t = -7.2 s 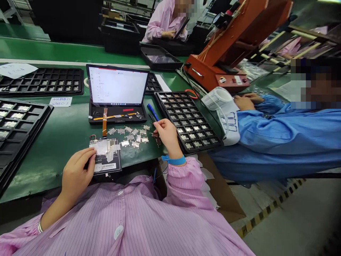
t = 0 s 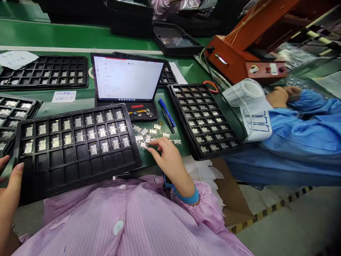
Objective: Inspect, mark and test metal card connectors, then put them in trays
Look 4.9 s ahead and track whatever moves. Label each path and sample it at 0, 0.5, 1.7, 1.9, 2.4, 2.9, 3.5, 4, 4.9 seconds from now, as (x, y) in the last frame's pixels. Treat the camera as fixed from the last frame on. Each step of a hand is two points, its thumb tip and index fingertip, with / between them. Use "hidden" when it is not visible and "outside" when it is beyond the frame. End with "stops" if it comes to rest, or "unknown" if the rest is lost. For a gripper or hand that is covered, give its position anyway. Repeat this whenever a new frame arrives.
metal card connector: (144, 146) (146, 155) hidden hidden hidden hidden (91, 152) (92, 150) (112, 178)
metal card connector: hidden hidden (152, 150) (152, 149) (140, 145) (128, 140) (127, 141) (126, 140) (151, 151)
right hand: (151, 147)/(150, 146) (151, 151)/(151, 149) (150, 150)/(154, 149) (149, 149)/(154, 147) (131, 151)/(135, 143) (128, 142)/(124, 140) (129, 143)/(126, 143) (129, 142)/(123, 137) (151, 152)/(153, 149)

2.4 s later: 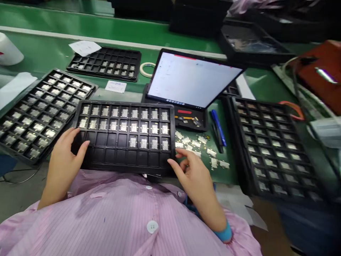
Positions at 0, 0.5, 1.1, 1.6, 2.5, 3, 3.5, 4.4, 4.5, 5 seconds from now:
metal card connector: hidden hidden (132, 146) (133, 144) (150, 178) (154, 162) (139, 154) (157, 165) stops
metal card connector: (182, 155) (170, 145) (170, 147) (169, 145) (192, 165) (213, 162) (207, 154) (167, 168) stops
left hand: (88, 141)/(83, 129) (135, 148)/(133, 138) (134, 148)/(133, 144) (132, 146)/(135, 145) (154, 183)/(158, 179) (161, 167)/(158, 166) (140, 154)/(143, 155) (158, 163)/(163, 160) (157, 162)/(163, 158) (158, 162)/(164, 160)
right hand: (172, 158)/(177, 151) (169, 148)/(166, 144) (171, 149)/(169, 148) (171, 148)/(166, 141) (192, 166)/(195, 164) (203, 160)/(200, 156) (211, 158)/(208, 157) (174, 163)/(175, 168) stops

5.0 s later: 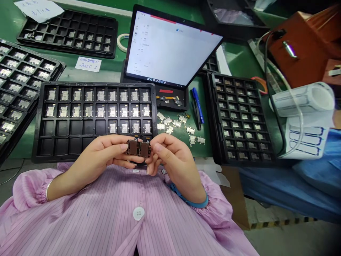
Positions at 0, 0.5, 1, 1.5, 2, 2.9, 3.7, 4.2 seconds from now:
left hand: (133, 144)/(141, 140) (133, 144)/(143, 140) (134, 146)/(145, 144) (136, 144)/(145, 142) (136, 142)/(144, 142) (133, 147)/(145, 150) (133, 145)/(145, 145) (134, 143)/(145, 141)
right hand: (152, 142)/(152, 150) (150, 145)/(153, 151) (149, 143)/(155, 152) (150, 142)/(155, 151) (149, 143)/(154, 151) (154, 144)/(159, 154) (153, 144)/(158, 154) (153, 141)/(157, 150)

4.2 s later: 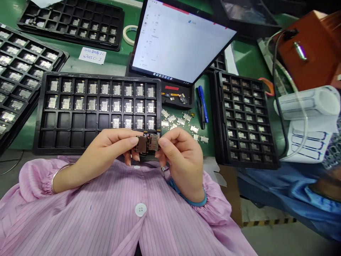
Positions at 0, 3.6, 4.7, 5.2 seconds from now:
metal card connector: (141, 144) (131, 153) (130, 146) (139, 148)
metal card connector: (153, 142) (319, 141) (110, 69) (110, 69)
left hand: (140, 138)/(152, 137) (134, 152)/(135, 152) (130, 145)/(136, 146) (138, 143)/(141, 150)
right hand: (160, 137)/(164, 147) outside unknown

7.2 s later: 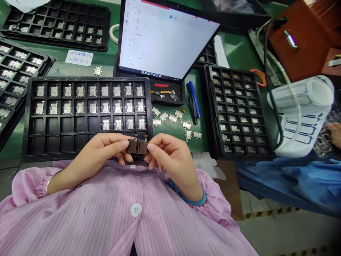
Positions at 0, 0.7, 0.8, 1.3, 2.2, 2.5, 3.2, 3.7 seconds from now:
metal card connector: (133, 146) (129, 139) (129, 138) (132, 142) (132, 142) hidden hidden hidden
metal card connector: hidden hidden hidden (156, 124) (126, 137) (128, 139) (128, 144) (127, 145)
metal card connector: hidden hidden hidden hidden (163, 118) (163, 120) (151, 136) (137, 145)
left hand: (131, 142)/(140, 143) (129, 137)/(132, 135) (130, 138)/(133, 137) (126, 137)/(127, 134) (133, 137)/(130, 125) (127, 137)/(131, 131) (125, 143)/(133, 135) (125, 145)/(132, 136)
right hand: (147, 144)/(150, 153) (146, 141)/(149, 146) (147, 140)/(151, 145) (160, 127)/(160, 125) (167, 120)/(161, 112) (168, 123)/(166, 121) (153, 133)/(159, 135) (139, 143)/(145, 143)

